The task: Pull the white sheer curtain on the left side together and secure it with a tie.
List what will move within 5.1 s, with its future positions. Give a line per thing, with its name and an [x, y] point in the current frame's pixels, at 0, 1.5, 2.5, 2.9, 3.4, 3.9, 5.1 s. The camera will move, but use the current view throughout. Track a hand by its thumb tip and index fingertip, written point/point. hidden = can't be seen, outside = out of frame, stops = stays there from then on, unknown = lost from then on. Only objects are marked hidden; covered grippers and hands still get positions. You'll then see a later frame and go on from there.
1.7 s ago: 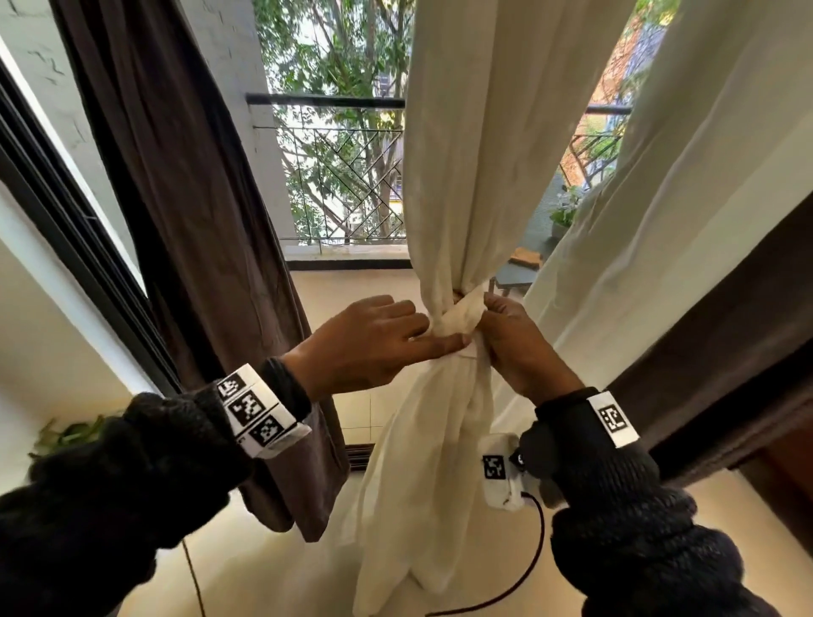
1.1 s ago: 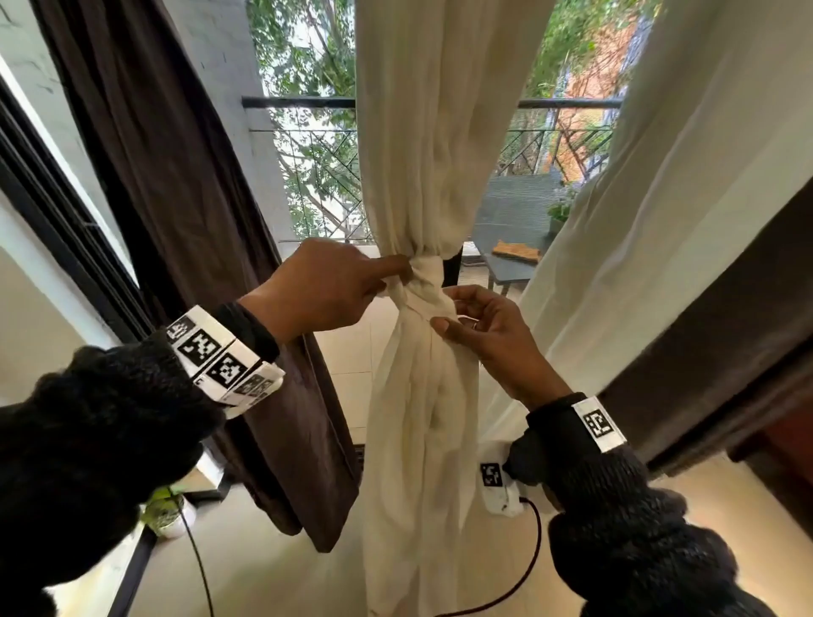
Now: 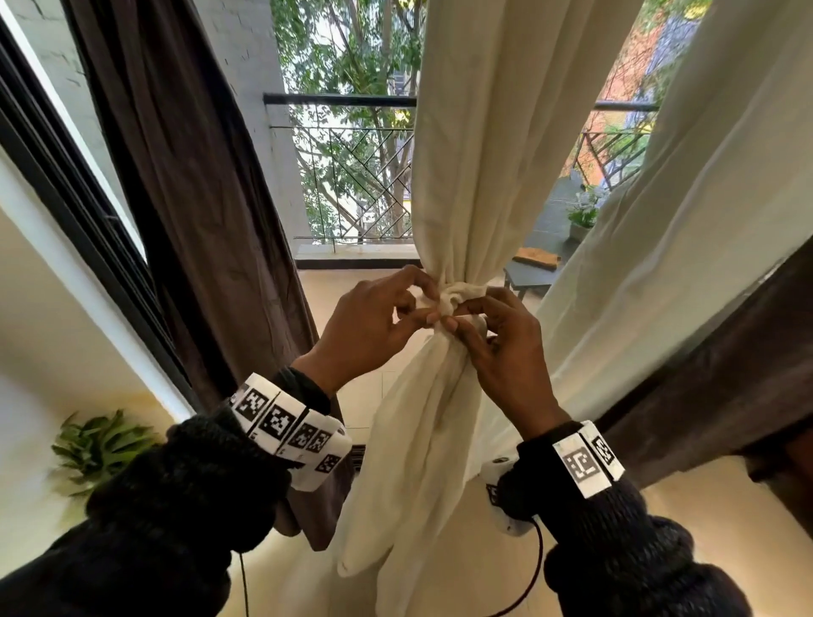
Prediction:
white sheer curtain: [462, 265] [462, 272] [443, 270] [431, 257] [431, 257] [427, 255] [443, 263]
white fabric curtain tie: [455, 298] [462, 306] [455, 315] [436, 291] [430, 282] [425, 280] [436, 293]
left hand: [437, 312]/[428, 294] [449, 310]/[441, 321] [426, 330]/[440, 317] [423, 309]/[426, 279] [407, 295]/[404, 277] [414, 306]/[405, 306] [410, 323]/[424, 310]
right hand: [452, 314]/[450, 313] [434, 333]/[456, 318] [433, 308]/[446, 327] [431, 298]/[429, 303] [429, 288]/[431, 293] [419, 280]/[429, 304] [421, 302]/[435, 307]

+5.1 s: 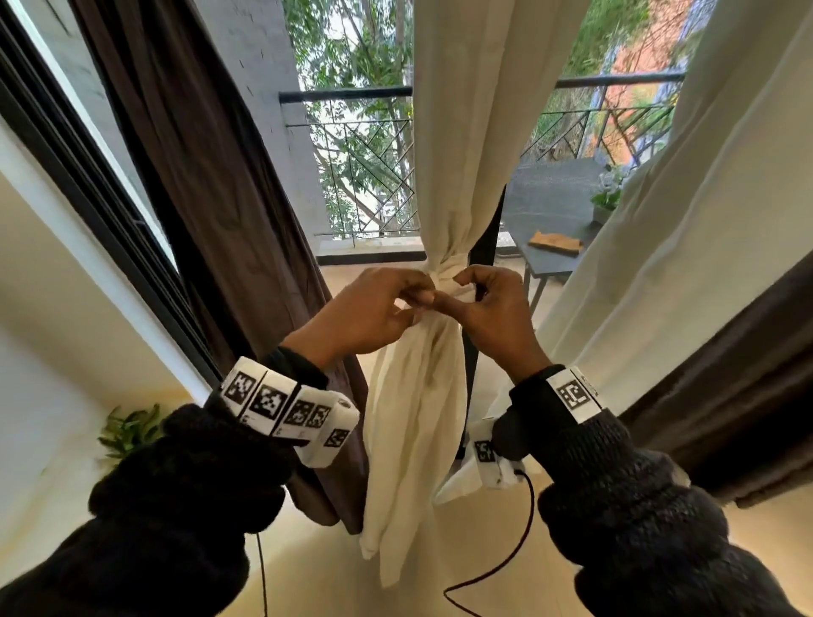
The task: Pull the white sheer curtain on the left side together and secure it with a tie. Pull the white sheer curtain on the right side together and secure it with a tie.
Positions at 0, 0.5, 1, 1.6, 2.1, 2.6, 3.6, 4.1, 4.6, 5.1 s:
white sheer curtain: [450, 252] [464, 219] [554, 159] stops
white sheer curtain: [686, 248] [686, 248] [686, 248] outside outside outside outside outside outside outside
white fabric curtain tie: [446, 282] [457, 257] [508, 245] stops
left hand: [419, 313]/[433, 299] [446, 272]/[442, 263] [692, 207]/[664, 184] [790, 156]/[739, 161] [795, 255]/[758, 246] [803, 307]/[751, 239] outside unknown
right hand: [429, 292]/[444, 296] [457, 273]/[463, 264] [773, 200]/[806, 174] outside outside outside outside outside outside outside

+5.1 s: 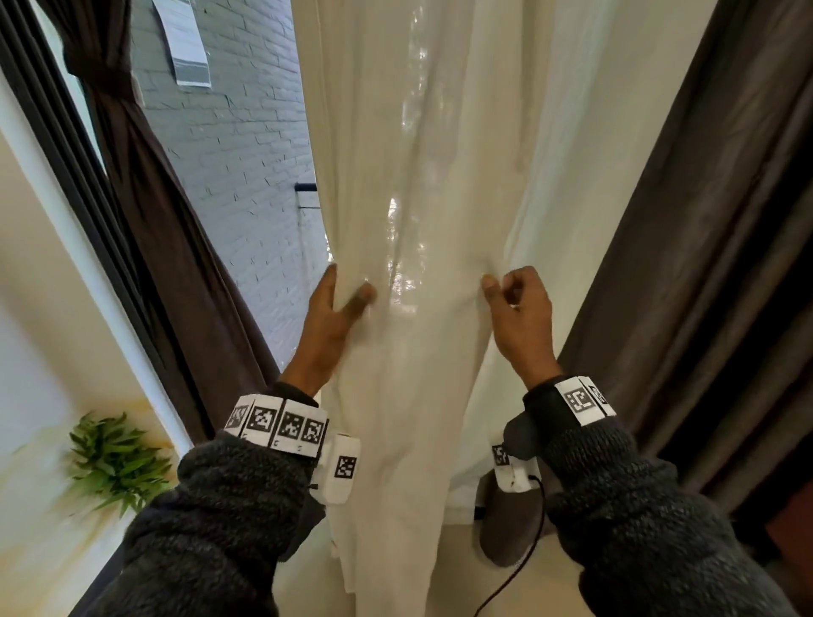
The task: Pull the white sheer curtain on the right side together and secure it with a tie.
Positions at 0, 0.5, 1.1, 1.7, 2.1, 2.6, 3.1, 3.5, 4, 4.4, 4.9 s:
white sheer curtain: [445, 274] [430, 257] [425, 264] [447, 271] [452, 275] [454, 280] [458, 293] [456, 291] [464, 279] [474, 271] [471, 273]
left hand: [371, 268]/[371, 267] [380, 284]/[379, 271] [372, 298]/[384, 299] [417, 290]/[411, 279] [397, 299]/[408, 292] [437, 307]/[415, 288] [452, 318]/[434, 312] [426, 313]/[426, 300] [426, 299]/[423, 287] [459, 317]/[451, 313] [467, 314]/[462, 302]
right hand: [488, 280]/[501, 289] [381, 328]/[389, 265] [407, 307]/[445, 268] [401, 353]/[402, 304] [429, 342]/[440, 304] [429, 321]/[431, 300] [412, 383]/[405, 369] [457, 314]/[521, 283] [463, 318]/[462, 305] [435, 401]/[421, 364] [467, 320]/[489, 294]

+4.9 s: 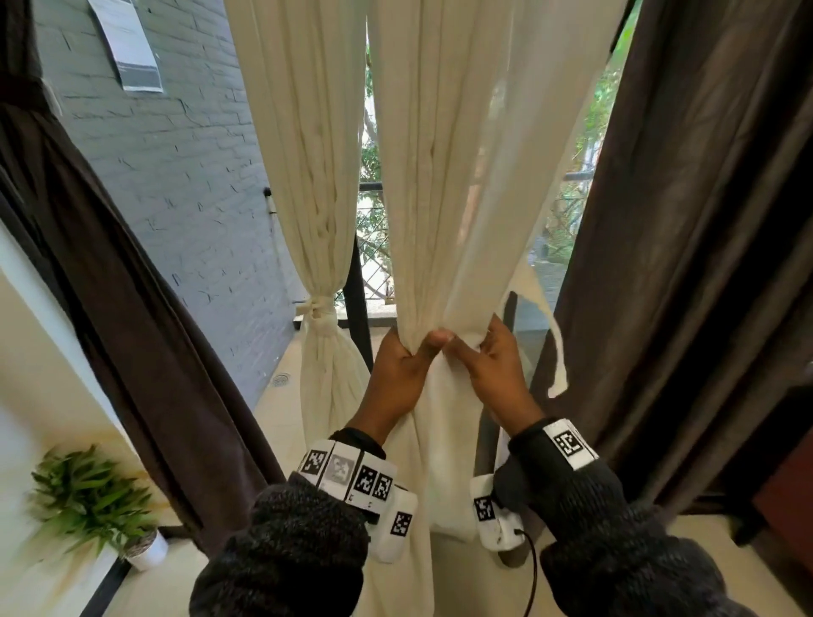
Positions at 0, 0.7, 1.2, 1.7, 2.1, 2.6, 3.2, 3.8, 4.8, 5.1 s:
white sheer curtain: [445, 280] [428, 285] [439, 284] [442, 291] [453, 283] [470, 279] [492, 278] [473, 168] [481, 249] [455, 251]
white fabric curtain tie: [549, 318] [549, 318] hidden hidden hidden hidden [381, 287] [518, 270] [484, 294] [463, 292]
left hand: [442, 328]/[437, 312] [420, 324]/[414, 313] [438, 325]/[429, 306] [449, 317]/[432, 308] [465, 324]/[456, 311] [493, 330]/[480, 300] [408, 296]/[413, 291] [506, 263]/[509, 202] [445, 222]/[441, 264] [395, 189]/[385, 209]
right hand: [444, 330]/[467, 299] [450, 338]/[473, 302] [455, 334]/[472, 312] [432, 411]/[426, 353] [481, 289]/[483, 288] [426, 306]/[480, 270] [472, 293]/[511, 266] [465, 312]/[508, 284] [462, 309]/[460, 291] [460, 309]/[453, 306]

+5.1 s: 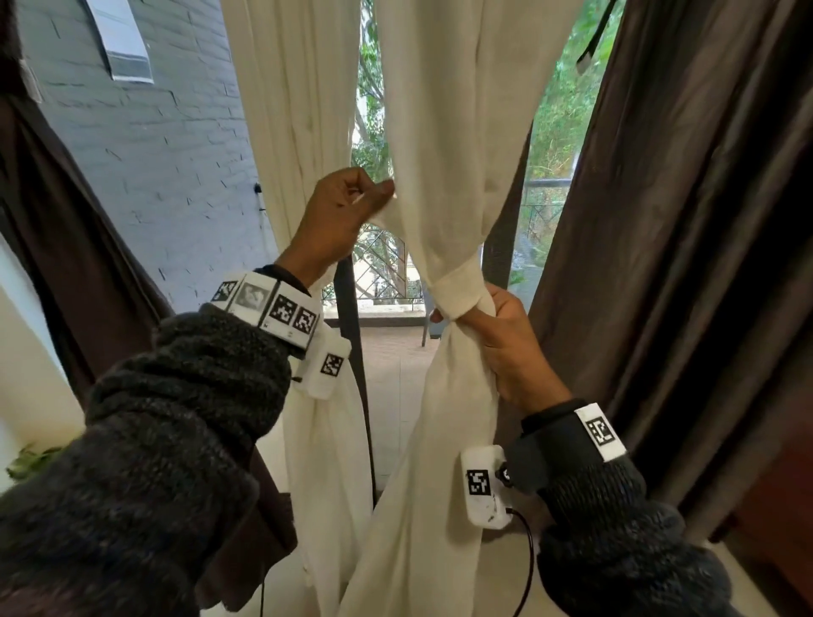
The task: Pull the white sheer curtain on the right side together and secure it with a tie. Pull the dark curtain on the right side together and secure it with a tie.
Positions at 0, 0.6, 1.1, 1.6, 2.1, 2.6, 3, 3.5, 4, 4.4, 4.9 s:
white sheer curtain: [447, 248] [481, 225] [471, 226] [457, 221] [444, 215] [442, 211] [442, 215] [441, 220] [414, 230] [455, 223] outside
white fabric curtain tie: [455, 288] [471, 312] [469, 289] [450, 258] [443, 252] [438, 247] [437, 261] [441, 268] [436, 268] [453, 260] [484, 222]
left hand: [390, 186]/[381, 205] [447, 300]/[481, 275] [463, 282]/[476, 256] [468, 315]/[469, 257] [458, 262]/[428, 246] [432, 275]/[421, 248] [427, 283]/[424, 268] [432, 279]/[436, 272] [421, 287]/[430, 280] [443, 281]/[439, 287] [651, 115]/[606, 146]
right hand: [451, 305]/[444, 301] [456, 313]/[477, 289] [460, 321]/[471, 282] [455, 268]/[457, 277] [454, 254]/[459, 266] [466, 220]/[470, 235] [461, 272]/[457, 279] [448, 283]/[453, 293] [442, 284]/[449, 290] [463, 279]/[470, 274] [676, 138]/[697, 112]

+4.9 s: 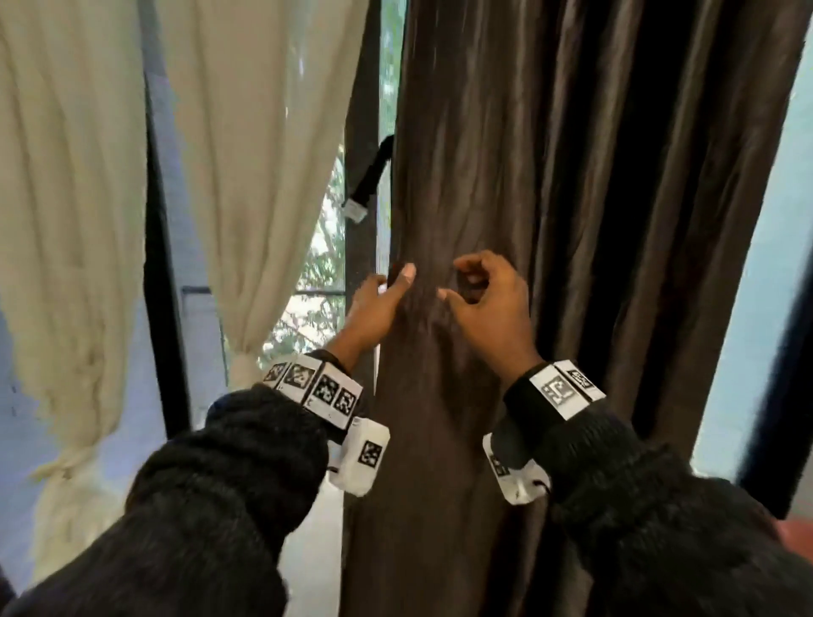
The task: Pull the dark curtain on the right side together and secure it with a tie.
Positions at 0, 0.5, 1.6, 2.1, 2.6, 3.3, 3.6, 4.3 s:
dark brown curtain: [553, 280] [595, 171] [562, 154] [562, 141] [592, 140] [599, 133] [603, 144] [592, 128]
left hand: [415, 266]/[404, 287] [446, 134]/[454, 144] [409, 113]/[408, 122] [429, 117]/[445, 119] [482, 85]/[478, 88] [469, 135]/[486, 117] [541, 113]/[521, 99] [518, 121]/[511, 114]
right hand: [440, 290]/[455, 267] [471, 178]/[501, 139] [410, 211]/[390, 183] [439, 104]/[456, 99] [443, 183]/[445, 124] [505, 131]/[548, 101] [490, 191]/[488, 164] [532, 137]/[528, 133]

